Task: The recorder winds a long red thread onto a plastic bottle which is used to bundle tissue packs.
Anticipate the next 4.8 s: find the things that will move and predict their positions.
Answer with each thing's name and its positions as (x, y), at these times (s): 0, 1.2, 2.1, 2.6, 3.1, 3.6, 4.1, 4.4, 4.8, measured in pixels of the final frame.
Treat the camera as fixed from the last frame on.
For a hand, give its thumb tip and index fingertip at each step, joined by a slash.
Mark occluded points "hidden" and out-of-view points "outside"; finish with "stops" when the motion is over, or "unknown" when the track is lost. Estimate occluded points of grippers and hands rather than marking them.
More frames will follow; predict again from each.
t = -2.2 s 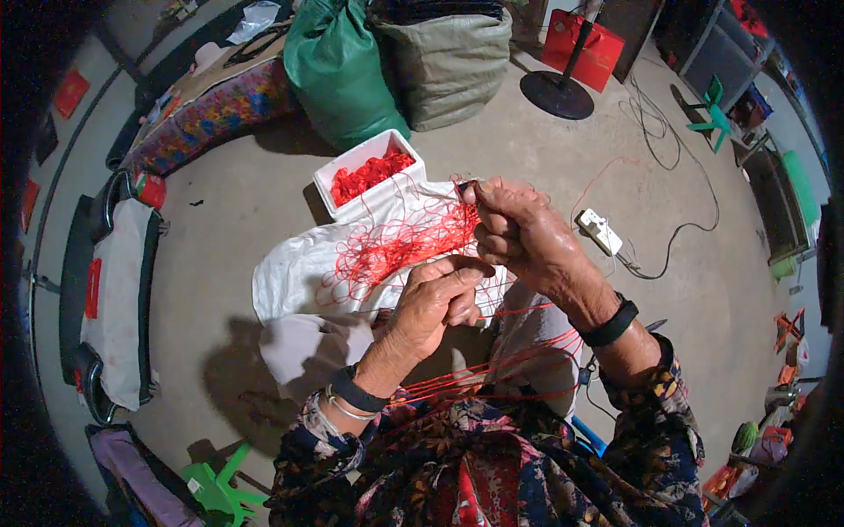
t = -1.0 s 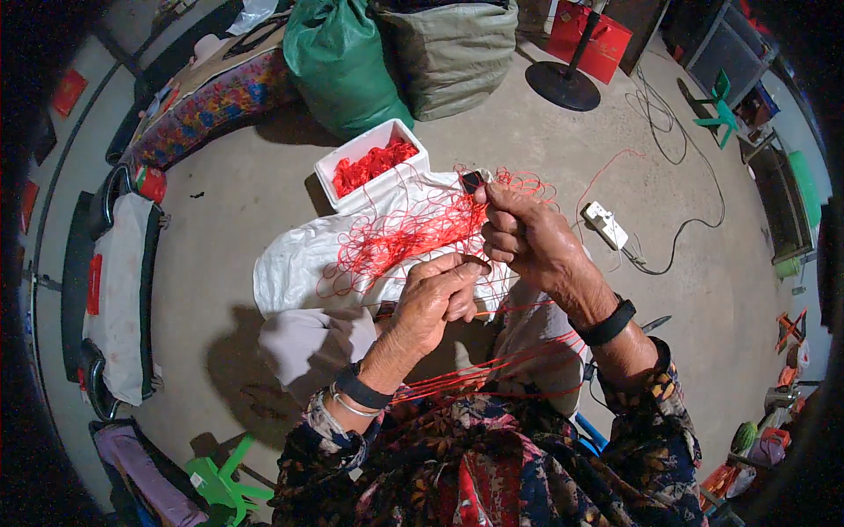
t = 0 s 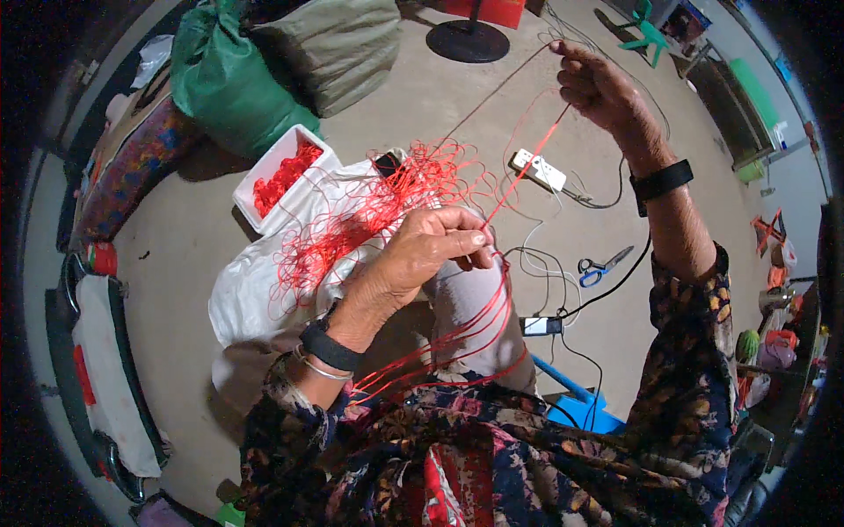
long red thread: (520, 177) (566, 215) (476, 281) (457, 284) (501, 257) (518, 281) (544, 282) (535, 280) (534, 263)
left hand: (485, 237)/(488, 242) (443, 363)/(442, 358) (456, 176)/(470, 189) (449, 172)/(461, 180) (467, 194)/(478, 205) (490, 208)/(498, 218) (506, 215)/(510, 230) (502, 203)/(507, 215) (516, 192)/(519, 205)
right hand: (576, 51)/(555, 47) (644, 3)/(623, 0) (558, 201)/(564, 220) (469, 305)/(472, 298) (525, 261)/(518, 270) (563, 287)/(561, 301) (609, 296)/(589, 296) (609, 292)/(600, 304) (587, 271)/(577, 281)

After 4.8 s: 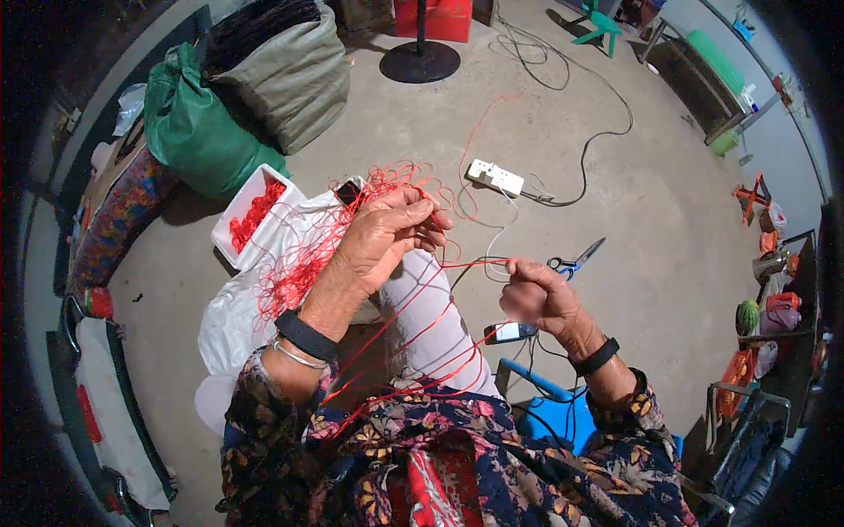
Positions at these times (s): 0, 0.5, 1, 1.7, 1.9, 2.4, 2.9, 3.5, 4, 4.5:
long red thread: (459, 265) (473, 267) (491, 230) (465, 251) (455, 246) (455, 252) (437, 255) (411, 230) (485, 214) (456, 302)
left hand: (424, 199)/(433, 210) (432, 198)/(440, 210) (431, 186)/(440, 200) (451, 174)/(463, 183) (458, 177)/(469, 190) (469, 186)/(478, 196) (401, 219)/(414, 237) (394, 280)/(405, 280) (455, 252)/(459, 248) (435, 383)/(432, 390)
right hand: (522, 266)/(513, 278) (550, 279)/(550, 292) (686, 193)/(641, 182) (555, 291)/(550, 295) (514, 281)/(508, 281) (465, 252)/(456, 247) (472, 195)/(461, 221) (465, 132)/(445, 157) (531, 153)/(515, 170) (517, 167)/(508, 191)

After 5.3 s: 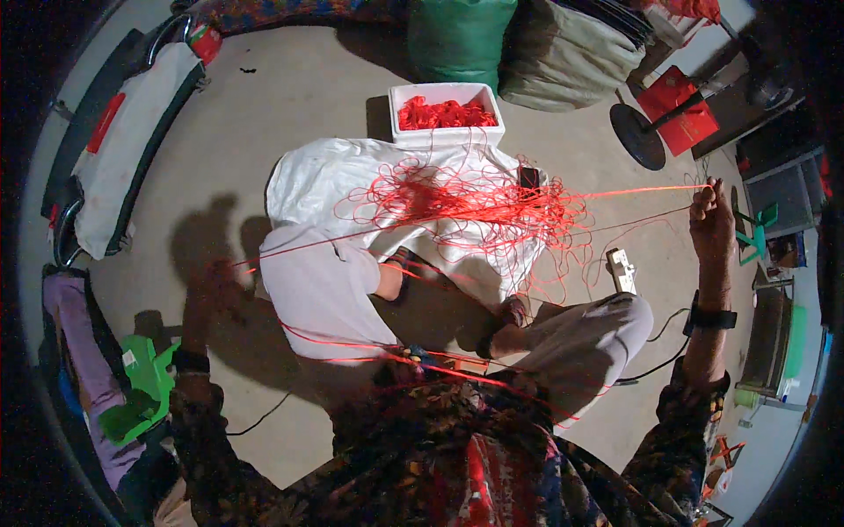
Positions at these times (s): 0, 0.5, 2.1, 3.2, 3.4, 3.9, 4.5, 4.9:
long red thread: (468, 211) (438, 202) (521, 178) (654, 199) (581, 204) (583, 213) (455, 147) (436, 167)
left hand: (223, 272)/(230, 263) (249, 230)/(257, 233) (356, 84)/(366, 101) (672, 284)/(665, 299) (533, 225)/(540, 221) (489, 319)/(504, 330) (270, 192)/(273, 188) (372, 126)/(381, 131)
right hand: (718, 186)/(708, 180) (695, 198)/(689, 190) (664, 261)/(654, 261) (768, 180)/(766, 183) (775, 189)/(776, 200) (790, 196)/(785, 179) (661, 151)/(654, 151) (510, 175)/(500, 167)

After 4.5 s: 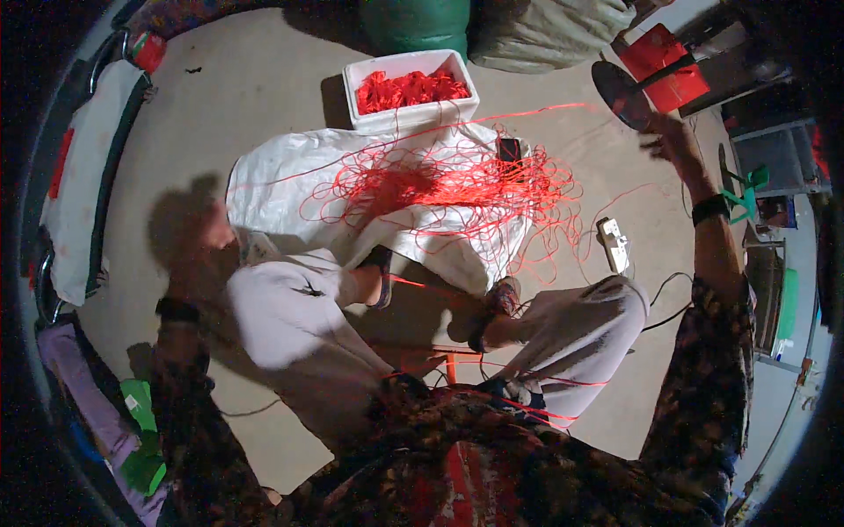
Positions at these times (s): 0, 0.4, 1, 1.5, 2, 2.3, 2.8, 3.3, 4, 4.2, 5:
long red thread: (429, 138) (409, 162) (448, 176) (507, 204) (676, 273) (612, 282) (499, 186) (459, 172) (476, 196) (514, 202) (674, 340)
left hand: (225, 220)/(229, 211) (327, 122)/(339, 124) (293, 119)/(307, 117) (341, 115)/(342, 111) (692, 333)/(675, 324) (420, 322)/(434, 321) (173, 213)/(177, 222) (356, 129)/(367, 129) (329, 115)/(330, 119) (363, 90)/(361, 100) (665, 388)/(644, 350)
right hand: (664, 128)/(656, 126) (498, 167)/(484, 156) (594, 225)/(591, 229) (685, 364)/(672, 364) (785, 264)/(763, 274) (795, 224)/(777, 179) (731, 194)/(726, 187) (584, 190)/(577, 191) (651, 283)/(642, 285) (656, 344)/(645, 347) (803, 173)/(771, 150)

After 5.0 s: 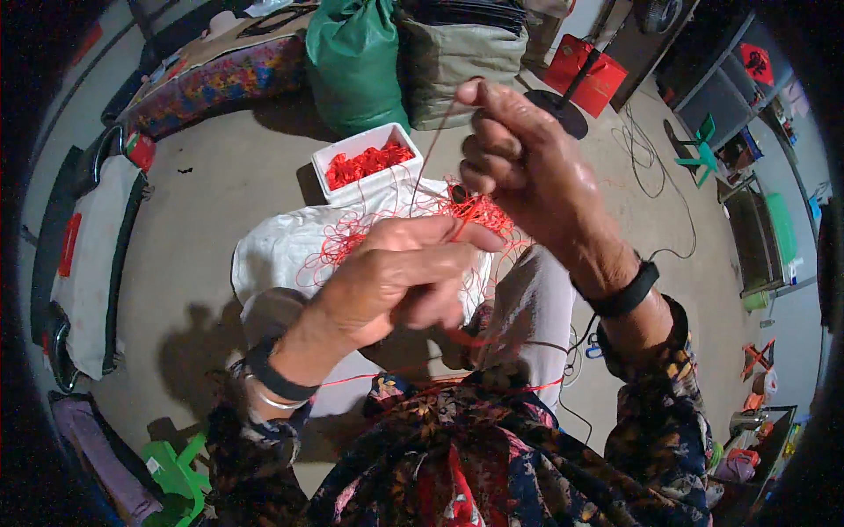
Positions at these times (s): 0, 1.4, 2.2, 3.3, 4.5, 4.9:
long red thread: (455, 217) (386, 202) (382, 234) (435, 308) (390, 245) (412, 244)
left hand: (452, 237)/(471, 244) (372, 161)/(383, 171) (377, 157)/(387, 166) (359, 266)/(365, 273) (296, 336)/(284, 338) (293, 315)/(282, 317)
right hand: (505, 89)/(475, 100) (381, 210)/(379, 217) (391, 253)/(386, 266) (514, 311)/(502, 323) (583, 279)/(577, 257) (599, 291)/(596, 277)

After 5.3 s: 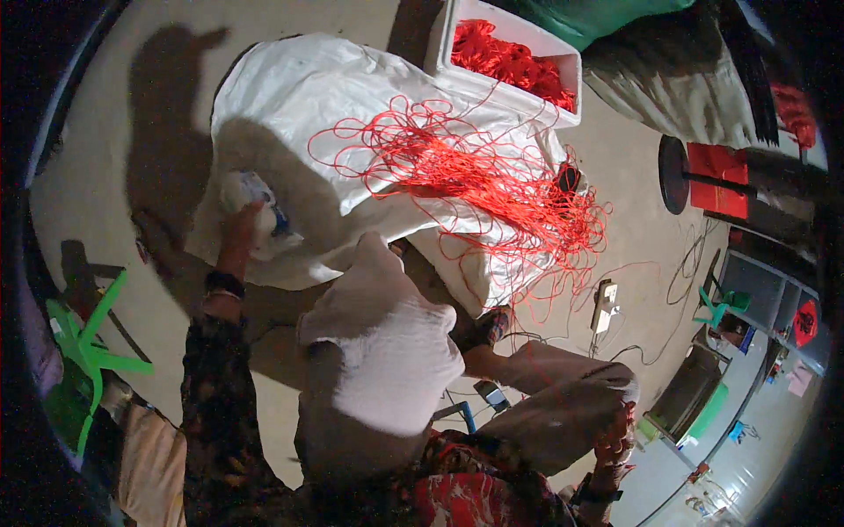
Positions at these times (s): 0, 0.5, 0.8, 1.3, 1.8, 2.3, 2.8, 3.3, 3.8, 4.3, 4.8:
long red thread: (488, 191) (511, 218) (574, 421) (640, 479) outside outside (645, 518) (628, 498) outside outside (658, 515)
blue tissue pack in clear plastic bag: (255, 204) (185, 293) (274, 498) (441, 525) outside outside outside outside outside outside outside
left hand: (256, 207)/(252, 195) (181, 355)/(180, 294) outside/(271, 453) outside/(422, 517) outside outside outside outside outside outside outside
right hand: (611, 432)/(610, 418) (601, 415)/(602, 407) (593, 433)/(586, 430) outside (582, 518)/(574, 507) outside/(615, 525) outside outside outside outside outside

